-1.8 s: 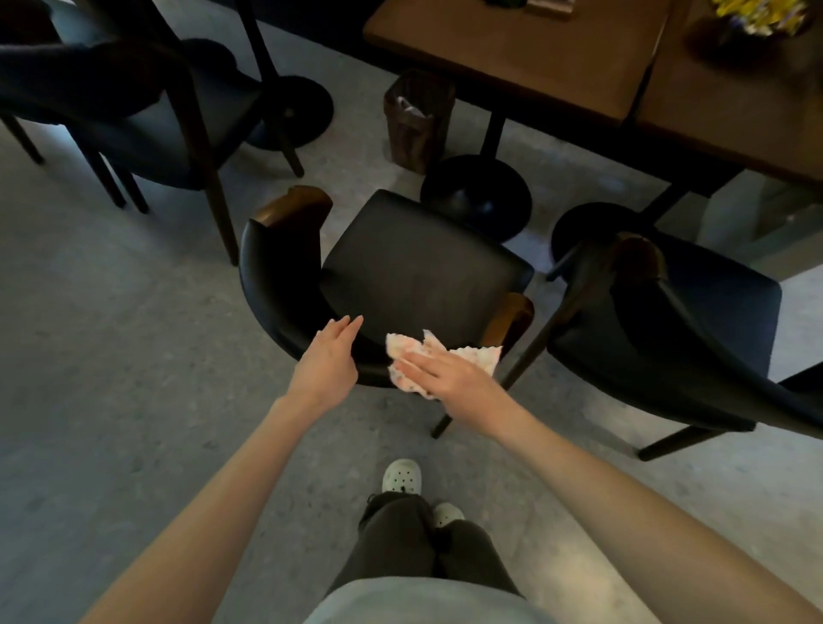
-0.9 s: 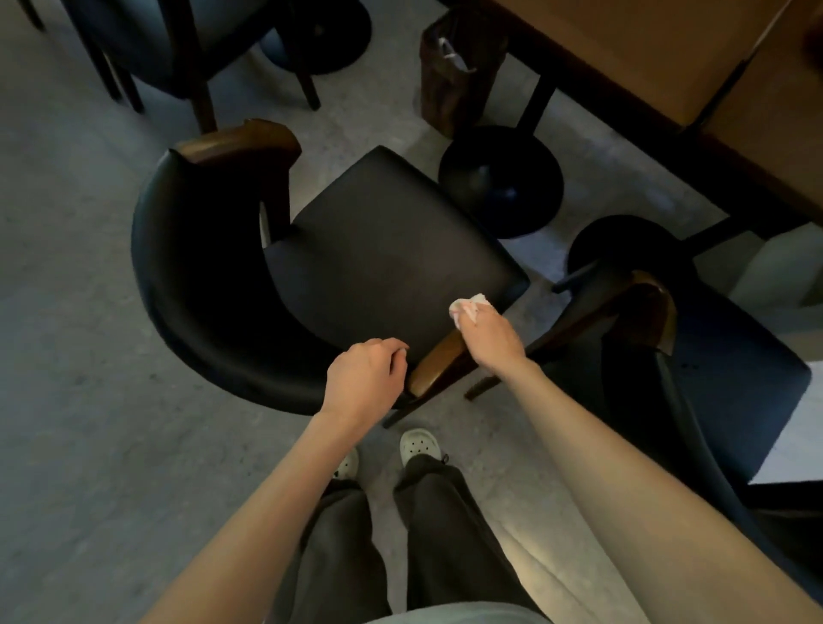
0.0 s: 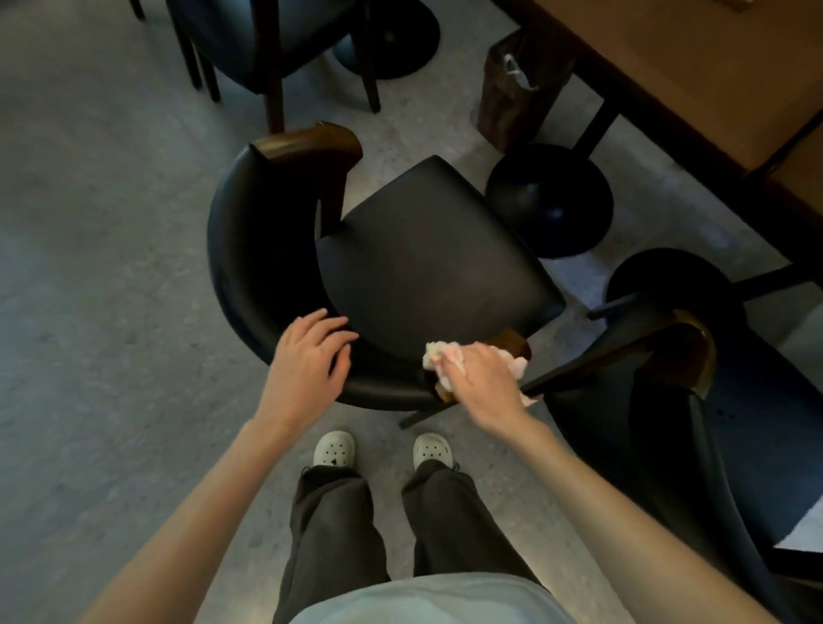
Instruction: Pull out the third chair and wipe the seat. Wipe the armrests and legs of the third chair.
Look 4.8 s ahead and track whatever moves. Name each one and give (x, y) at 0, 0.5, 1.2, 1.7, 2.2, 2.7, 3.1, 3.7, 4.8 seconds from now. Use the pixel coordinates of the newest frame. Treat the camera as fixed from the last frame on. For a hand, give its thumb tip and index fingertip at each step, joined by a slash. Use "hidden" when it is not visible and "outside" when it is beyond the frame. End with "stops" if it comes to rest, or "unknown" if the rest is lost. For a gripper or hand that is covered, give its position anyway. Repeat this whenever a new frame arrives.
pink dotted cleaning cloth: (465, 363) (369, 367) (299, 317) (258, 270) (272, 321) (318, 605) outside (448, 446) (489, 379)
left hand: (345, 348)/(349, 334) (215, 278)/(224, 245) (180, 257)/(208, 213) (177, 258)/(210, 215) (206, 299)/(233, 251) (301, 606)/(326, 565) outside (402, 468)/(390, 499) (459, 393)/(464, 405)
right hand: (446, 353)/(444, 372) (314, 358)/(301, 333) (298, 351)/(302, 323) (238, 316)/(239, 267) (297, 399)/(269, 344) outside/(328, 596) outside (495, 452)/(503, 406) (497, 363)/(514, 352)

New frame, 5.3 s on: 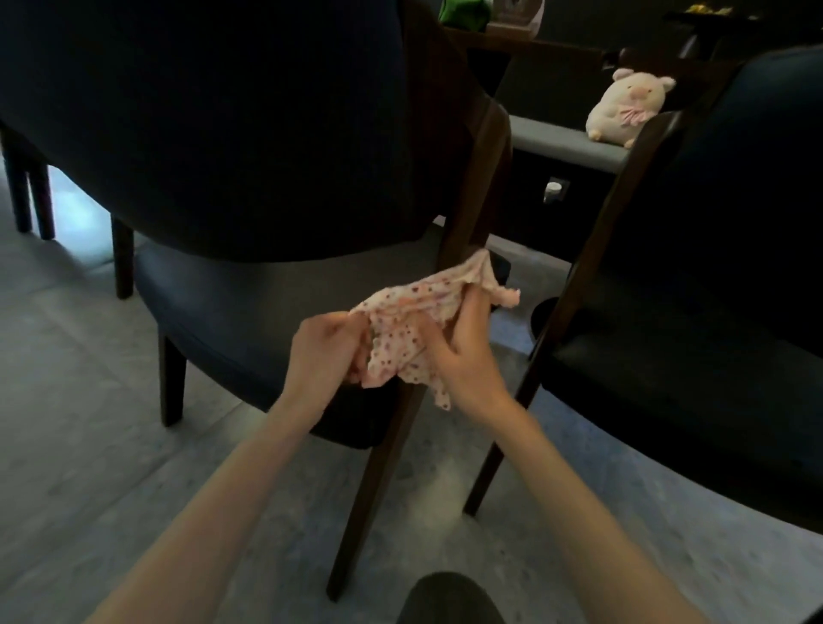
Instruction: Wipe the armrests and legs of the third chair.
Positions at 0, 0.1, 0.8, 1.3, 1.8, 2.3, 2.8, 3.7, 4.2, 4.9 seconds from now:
pink dotted cleaning cloth: (414, 324) (422, 323) (431, 325) (438, 315) (407, 411) (385, 485) (381, 492) (375, 515) (360, 539) (366, 515)
left hand: (358, 316)/(369, 344) (366, 289)/(382, 297) (435, 343)/(422, 300) (442, 309)/(434, 273) (396, 426)/(396, 411) (369, 471)/(366, 458) (379, 481)/(387, 478) (371, 493)/(370, 500) (352, 536)/(359, 535) (366, 509)/(358, 509)
right hand: (419, 305)/(471, 256) (446, 284)/(493, 238) (446, 326)/(460, 289) (460, 292)/(484, 253) (424, 417)/(416, 416) (409, 456)/(418, 431) (396, 461)/(381, 454) (399, 463)/(381, 465) (377, 503)/(355, 514) (393, 475)/(369, 487)

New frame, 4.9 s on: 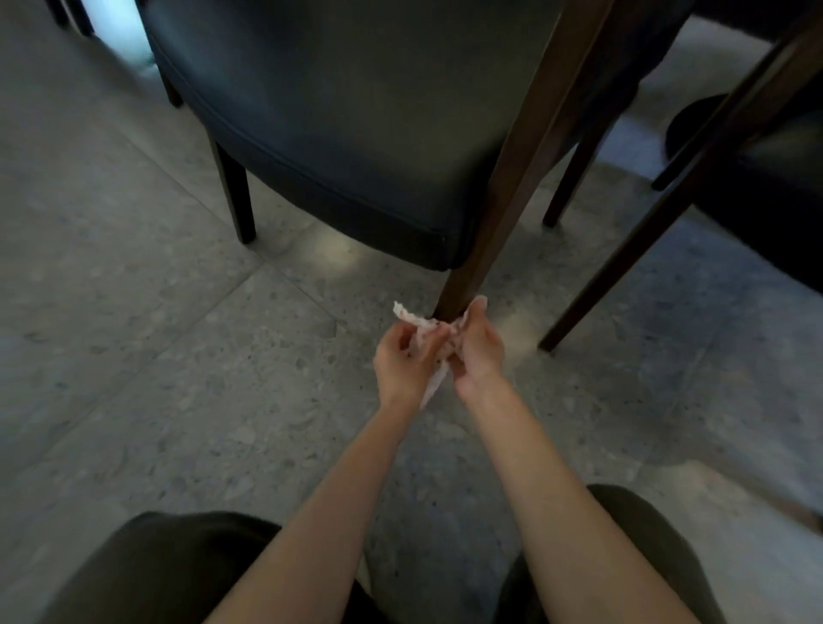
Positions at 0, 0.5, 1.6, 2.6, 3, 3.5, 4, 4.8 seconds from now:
pink dotted cleaning cloth: (440, 340) (624, 153) hidden hidden hidden outside outside outside
left hand: (440, 333)/(431, 332) (633, 113)/(599, 121) unknown
right hand: (471, 303)/(444, 313) (664, 96)/(647, 112) unknown

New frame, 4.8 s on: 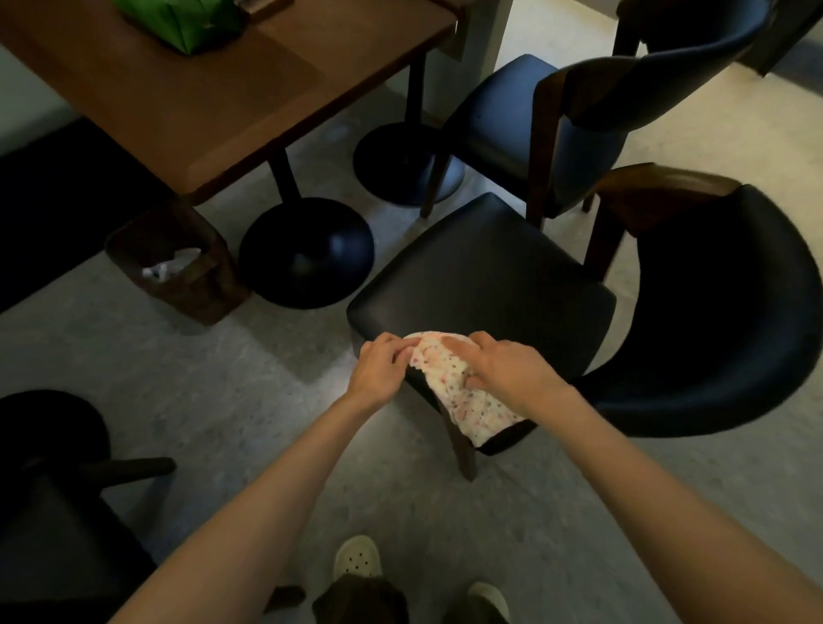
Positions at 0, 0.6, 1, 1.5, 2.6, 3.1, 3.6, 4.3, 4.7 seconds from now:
pink dotted cleaning cloth: (463, 386) (458, 383) (446, 401) (450, 421) (464, 465) (460, 465) (465, 484) (464, 467) (464, 477)
left hand: (407, 346)/(414, 338) (411, 365)/(420, 350) (435, 387)/(433, 360) (447, 416)/(447, 391) (455, 451)/(454, 436) (458, 451)/(464, 449) (461, 474)/(464, 470) (458, 451)/(462, 447) (465, 469)/(468, 460)
right hand: (461, 375)/(443, 327) (439, 402)/(429, 372) (449, 408)/(470, 391) (444, 429)/(468, 410) (470, 473)/(474, 457) (468, 461)/(477, 447) (472, 479)/(475, 464) (468, 466)/(473, 449) (470, 474)/(474, 459)

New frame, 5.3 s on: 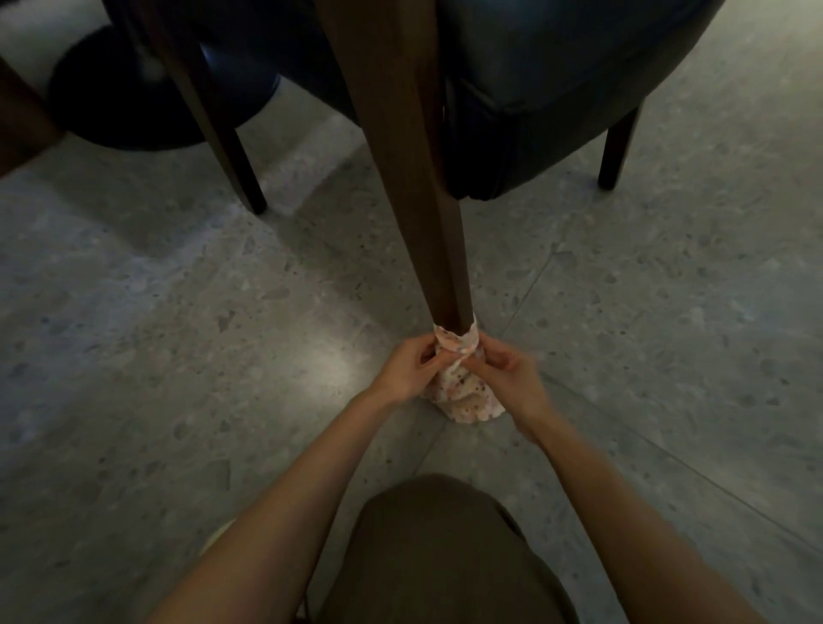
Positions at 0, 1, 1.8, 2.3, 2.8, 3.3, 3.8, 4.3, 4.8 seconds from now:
pink dotted cleaning cloth: (460, 373) (377, 146) outside hidden hidden hidden hidden hidden outside
left hand: (453, 354)/(458, 342) (359, 6)/outside outside unknown
right hand: (463, 359)/(459, 331) (418, 90)/(432, 53) outside unknown

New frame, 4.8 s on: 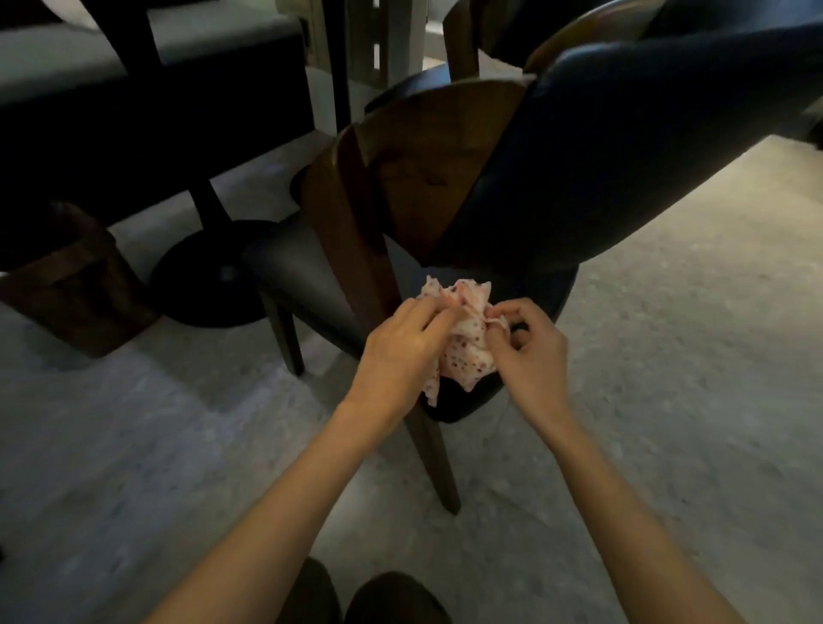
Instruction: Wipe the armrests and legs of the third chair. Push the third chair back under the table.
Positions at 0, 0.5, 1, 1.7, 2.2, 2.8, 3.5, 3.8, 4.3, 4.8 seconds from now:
pink dotted cleaning cloth: (463, 335) (523, 353) hidden outside outside (593, 46) (566, 70) (570, 66) (530, 45) (461, 26)
black padded chair with wooden armrests: (431, 257) (431, 257) (431, 257) (431, 257) (431, 257) (463, 274) (461, 285) (461, 285) (426, 269) (377, 248)
left hand: (438, 333)/(453, 311) (502, 318)/(509, 295) unknown
right hand: (488, 324)/(484, 311) (567, 327)/(547, 310) unknown

